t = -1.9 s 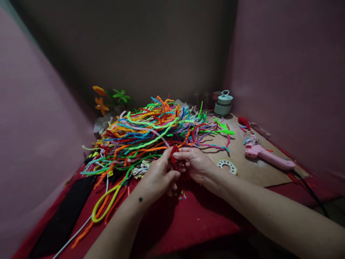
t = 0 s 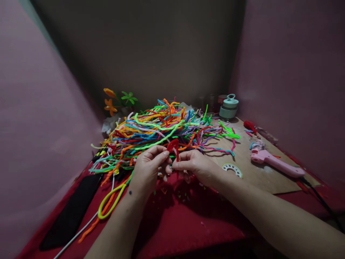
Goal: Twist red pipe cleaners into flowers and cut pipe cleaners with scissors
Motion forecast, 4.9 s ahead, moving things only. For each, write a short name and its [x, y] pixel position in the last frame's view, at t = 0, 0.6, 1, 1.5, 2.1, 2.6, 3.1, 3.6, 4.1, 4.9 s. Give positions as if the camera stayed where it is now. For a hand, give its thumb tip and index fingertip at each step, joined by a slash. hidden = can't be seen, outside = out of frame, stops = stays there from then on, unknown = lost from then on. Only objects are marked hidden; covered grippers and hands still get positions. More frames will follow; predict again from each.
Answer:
red pipe cleaner: [174, 148] [175, 146] [177, 147] [177, 147] [177, 147] [178, 148] [179, 154] [178, 156] stops
left hand: [170, 152]/[168, 153] [174, 154]/[172, 154] [178, 156]/[176, 155] [177, 157]/[177, 153] [179, 157]/[178, 153] [178, 155]/[176, 152] [177, 159]/[177, 160] [175, 163]/[176, 166] [173, 162]/[175, 167] [170, 161]/[172, 165]
right hand: [173, 167]/[176, 172] [178, 151]/[180, 150] [180, 153]/[179, 152] [177, 155]/[177, 156] [178, 152]/[179, 159] [178, 153]/[180, 150] [178, 152]/[179, 155] [177, 157]/[176, 158] stops

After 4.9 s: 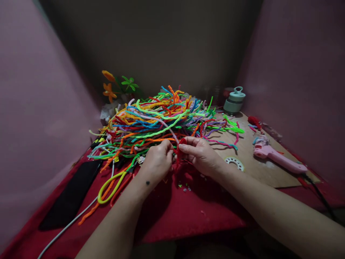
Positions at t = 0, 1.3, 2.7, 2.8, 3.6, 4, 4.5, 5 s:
red pipe cleaner: [181, 147] [184, 147] [183, 150] [183, 150] [181, 152] [180, 147] [181, 141] [181, 140]
left hand: [172, 151]/[174, 155] [187, 156]/[187, 156] [185, 158]/[179, 163] [185, 157]/[179, 163] [184, 160]/[179, 165] [181, 156]/[180, 156] [181, 150]/[180, 152] [178, 148]/[180, 149]
right hand: [179, 147]/[180, 147] [185, 139]/[188, 144] [183, 140]/[186, 145] [183, 140]/[187, 145] [181, 145]/[185, 150] [182, 138]/[183, 144] [180, 145]/[183, 147] [181, 147]/[183, 148]

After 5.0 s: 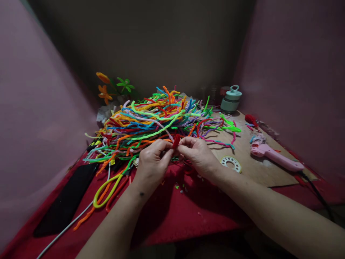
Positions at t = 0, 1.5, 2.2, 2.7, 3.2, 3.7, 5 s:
red pipe cleaner: [177, 142] [179, 143] [174, 146] [173, 146] [173, 150] [171, 150] [169, 153]
left hand: [174, 150]/[175, 150] [175, 151]/[177, 151] [180, 149]/[177, 147] [176, 147]/[174, 148] [174, 145]/[171, 146] [171, 143]/[169, 145] [171, 145]/[170, 150]
right hand: [176, 149]/[179, 149] [182, 150]/[180, 152] [178, 153]/[178, 155] [170, 154]/[177, 163] [170, 158]/[178, 167] [170, 157]/[169, 166] [171, 161]/[170, 168]

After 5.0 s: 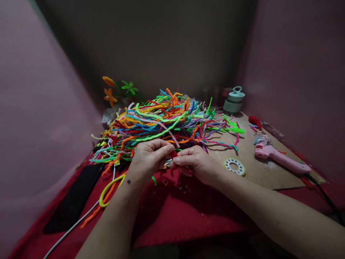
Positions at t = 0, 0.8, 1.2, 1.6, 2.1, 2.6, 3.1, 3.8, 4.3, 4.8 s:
red pipe cleaner: [172, 154] [174, 157] [172, 151] [175, 157] [174, 151] [180, 143] [181, 143] [189, 137] [187, 140] [190, 136]
left hand: [175, 146]/[174, 151] [179, 150]/[177, 156] [169, 141]/[169, 148] [178, 152]/[174, 160] [172, 144]/[170, 155] [180, 154]/[175, 162] [175, 159]/[174, 165] [178, 147]/[176, 149] [193, 154]/[187, 158] [194, 162]/[186, 167]
right hand: [175, 162]/[174, 168] [173, 162]/[175, 171] [173, 158]/[175, 167] [176, 163]/[180, 171] [174, 158]/[175, 166] [179, 147]/[180, 155] [180, 147]/[184, 156] [188, 135]/[185, 138] [184, 142]/[184, 148] [188, 136]/[185, 142]

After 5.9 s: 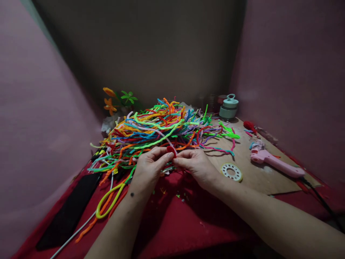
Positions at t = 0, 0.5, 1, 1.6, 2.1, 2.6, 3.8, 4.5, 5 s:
red pipe cleaner: [171, 152] [172, 155] [175, 150] [180, 150] [184, 148] [186, 145] [182, 160] [180, 146] [188, 145]
left hand: [173, 154]/[174, 152] [176, 158]/[176, 159] [170, 150]/[170, 149] [174, 157]/[174, 159] [181, 163]/[180, 165] [177, 154]/[178, 155] [178, 165]/[177, 172] [181, 157]/[177, 169] [181, 160]/[183, 163]
right hand: [173, 160]/[175, 165] [176, 165]/[179, 170] [176, 157]/[177, 158] [181, 158]/[176, 159] [180, 155]/[184, 157] [186, 148]/[188, 150] [182, 166]/[179, 169] [180, 154]/[181, 158] [182, 149]/[187, 155]

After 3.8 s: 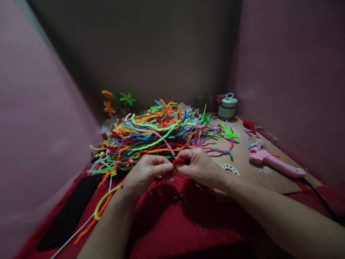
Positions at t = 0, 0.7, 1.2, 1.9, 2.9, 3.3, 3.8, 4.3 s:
red pipe cleaner: [178, 162] [176, 147] [184, 146] [194, 134] [204, 127] [184, 142] [183, 143] [186, 143]
left hand: [174, 167]/[174, 174] [176, 158]/[173, 170] [178, 161]/[180, 164] [181, 163]/[182, 170] [188, 145]/[188, 146] [179, 142]/[178, 145] [177, 144]/[177, 149] [183, 149]/[182, 153]
right hand: [178, 168]/[176, 171] [175, 155]/[177, 160] [178, 151]/[183, 157] [189, 137]/[192, 140] [204, 123]/[205, 126] [184, 144]/[185, 146] [183, 145]/[183, 144] [185, 143]/[188, 145]

